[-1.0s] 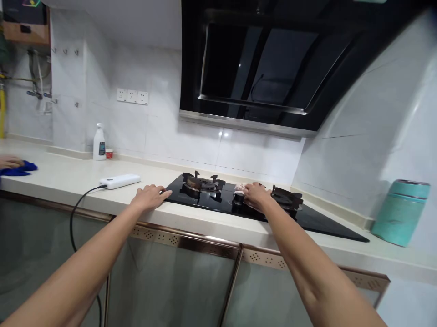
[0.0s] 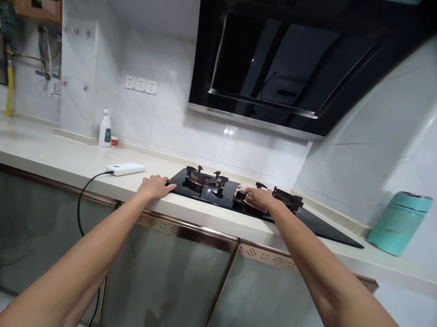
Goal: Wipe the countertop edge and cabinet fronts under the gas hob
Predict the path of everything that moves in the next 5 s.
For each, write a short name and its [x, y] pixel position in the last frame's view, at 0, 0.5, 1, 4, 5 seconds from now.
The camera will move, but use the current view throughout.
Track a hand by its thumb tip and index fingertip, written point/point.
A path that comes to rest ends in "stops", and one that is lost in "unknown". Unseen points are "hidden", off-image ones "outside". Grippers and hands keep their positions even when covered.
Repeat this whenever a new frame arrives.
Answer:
pale pink cleaning cloth: [242, 192] [261, 188] [310, 218] [230, 208] [367, 252]
right hand: [246, 198]/[246, 196] [268, 176]/[268, 176] [310, 188]/[312, 186] [228, 212]/[228, 205] [359, 248]/[366, 248]

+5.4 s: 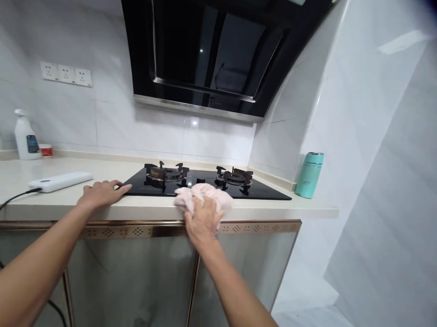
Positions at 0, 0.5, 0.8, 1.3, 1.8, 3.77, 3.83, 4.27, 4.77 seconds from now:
pale pink cleaning cloth: [203, 199] [159, 209] [172, 210] [170, 219] [99, 213] [221, 218] [219, 218] [138, 216] [59, 215]
left hand: [131, 185]/[121, 185] [123, 179]/[119, 182] [173, 202]/[170, 184] [187, 209]/[179, 202] [110, 189]/[99, 191] [230, 223]/[230, 204] [226, 224]/[226, 204] [149, 220]/[143, 198] [71, 200]/[59, 196]
right hand: [185, 211]/[192, 200] [160, 185]/[156, 183] [223, 185]/[223, 191] [221, 194]/[220, 195] [221, 195]/[219, 195] unknown

